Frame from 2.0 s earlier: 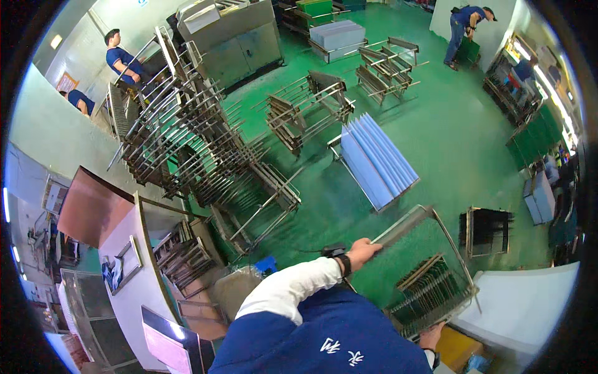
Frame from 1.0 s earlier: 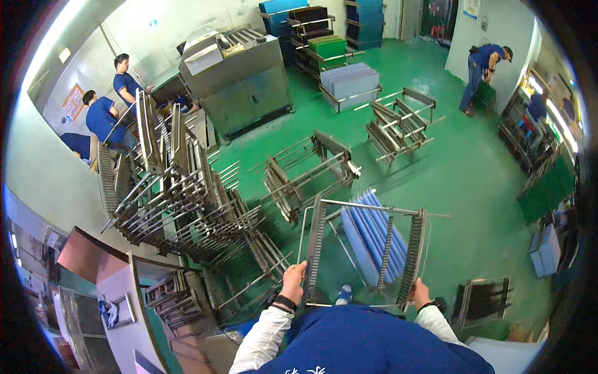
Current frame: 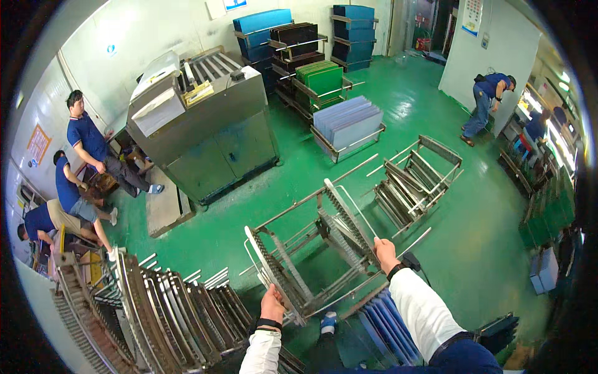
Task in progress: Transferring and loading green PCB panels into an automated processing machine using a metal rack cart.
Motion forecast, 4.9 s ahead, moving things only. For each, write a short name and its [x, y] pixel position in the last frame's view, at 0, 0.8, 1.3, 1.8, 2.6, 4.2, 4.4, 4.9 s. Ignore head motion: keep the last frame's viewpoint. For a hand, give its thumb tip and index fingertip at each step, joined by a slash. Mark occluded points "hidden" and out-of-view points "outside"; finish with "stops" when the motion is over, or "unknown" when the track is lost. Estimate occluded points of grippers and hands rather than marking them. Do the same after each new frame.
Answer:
empty metal slotted rack: [313, 252] [308, 252] [359, 287] stops
left hand: [270, 284]/[273, 292] [284, 301]/[282, 305] [279, 295]/[277, 295] [317, 342]/[315, 343] [375, 354]/[371, 353] outside stops
right hand: [377, 239]/[376, 248] [359, 247]/[362, 250] [387, 301]/[387, 302] outside outside outside outside unknown

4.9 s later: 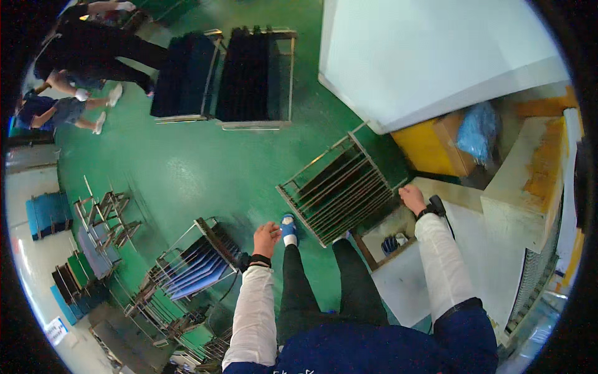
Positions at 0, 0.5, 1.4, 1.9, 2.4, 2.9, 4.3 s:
metal rack of green PCB panels: [340, 192] [340, 192] [333, 195] [320, 202] [299, 223] [292, 256] [434, 306]
left hand: [269, 225]/[273, 225] [276, 212]/[282, 217] [280, 213]/[288, 214] [269, 212]/[272, 210] [224, 227]/[233, 226] [189, 236]/[204, 234] [452, 277]/[448, 261]
right hand: [399, 190]/[404, 195] [387, 175]/[391, 180] [376, 167]/[377, 172] [376, 187]/[374, 189] [374, 217]/[372, 217] [383, 273]/[377, 272] [442, 334]/[430, 333]

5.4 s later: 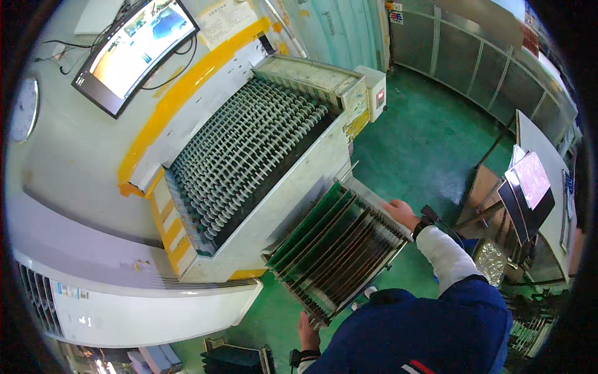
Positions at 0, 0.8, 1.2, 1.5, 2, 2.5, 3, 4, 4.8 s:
metal rack of green PCB panels: [336, 252] [336, 254] [324, 247] stops
left hand: [302, 315]/[308, 314] [319, 319]/[322, 316] [314, 349]/[322, 343] outside outside outside outside outside outside
right hand: [384, 205]/[388, 207] [358, 188]/[357, 181] [305, 240]/[303, 234] [276, 323]/[280, 318] [263, 361]/[273, 361] [241, 354]/[250, 354] [274, 356]/[274, 349] [276, 351]/[278, 348] [271, 347]/[275, 341]

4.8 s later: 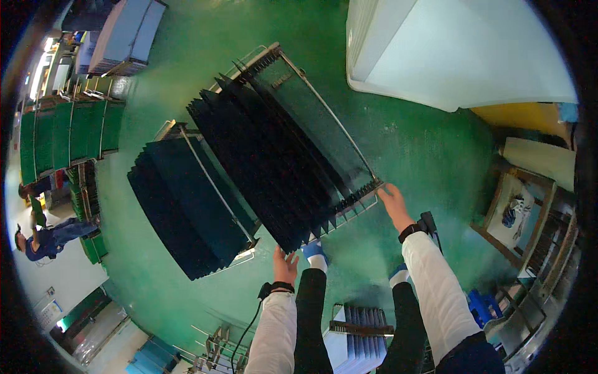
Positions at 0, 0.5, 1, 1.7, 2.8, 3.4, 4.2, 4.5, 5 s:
metal rack of dark blue panels: [280, 154] [297, 155] [300, 169] [419, 236] [469, 215] stops
metal rack of dark blue panels: [190, 206] [190, 206] [190, 206] [190, 206] [190, 206] [190, 206] [214, 204] [208, 205] [255, 241]
left hand: [279, 249]/[285, 245] [297, 247]/[296, 239] [300, 262]/[297, 253] [368, 311]/[367, 304] [399, 264]/[393, 257] [310, 283]/[308, 273] [267, 264]/[272, 260] [268, 263]/[273, 264] [307, 315]/[315, 313]
right hand: [380, 191]/[387, 186] [376, 184]/[384, 177] [379, 204]/[387, 197] [439, 277]/[444, 273] [456, 279]/[453, 277] [412, 290]/[410, 290] [407, 276]/[407, 279] [359, 225]/[361, 227] [310, 231]/[315, 238]

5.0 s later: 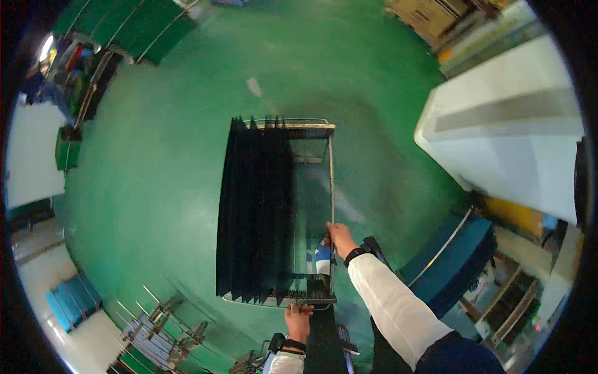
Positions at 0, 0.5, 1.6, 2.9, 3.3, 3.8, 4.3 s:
metal rack of dark blue panels: [274, 211] [294, 212] [371, 215] stops
left hand: [292, 303]/[300, 303] [300, 303]/[302, 302] [321, 311]/[321, 308] [322, 337]/[318, 335] [332, 342]/[327, 342] [416, 359]/[414, 353] [411, 360]/[407, 356]
right hand: [327, 223]/[327, 231] [339, 225]/[338, 232] [379, 301]/[380, 300] [404, 346]/[405, 339] [409, 355]/[409, 350] [423, 364]/[422, 362] [456, 370]/[452, 369]

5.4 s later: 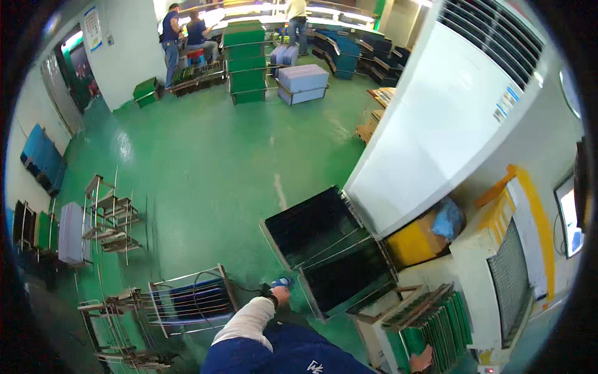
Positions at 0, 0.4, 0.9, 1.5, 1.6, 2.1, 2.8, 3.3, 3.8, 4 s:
left hand: [290, 296]/[286, 297] [275, 279]/[272, 280] [266, 285]/[264, 287] [268, 281]/[265, 281] [267, 282]/[265, 282] [301, 292]/[299, 295] [313, 328]/[311, 329] [283, 348]/[283, 349] [287, 352]/[288, 352] [297, 351]/[297, 351]
right hand: [416, 357]/[431, 346] [394, 353]/[403, 345] [375, 337]/[371, 345] [386, 359]/[392, 359] [392, 370]/[401, 366] [413, 356]/[428, 347] [416, 357]/[427, 347] [422, 352]/[428, 350] [426, 364]/[431, 363] [426, 365]/[430, 363]

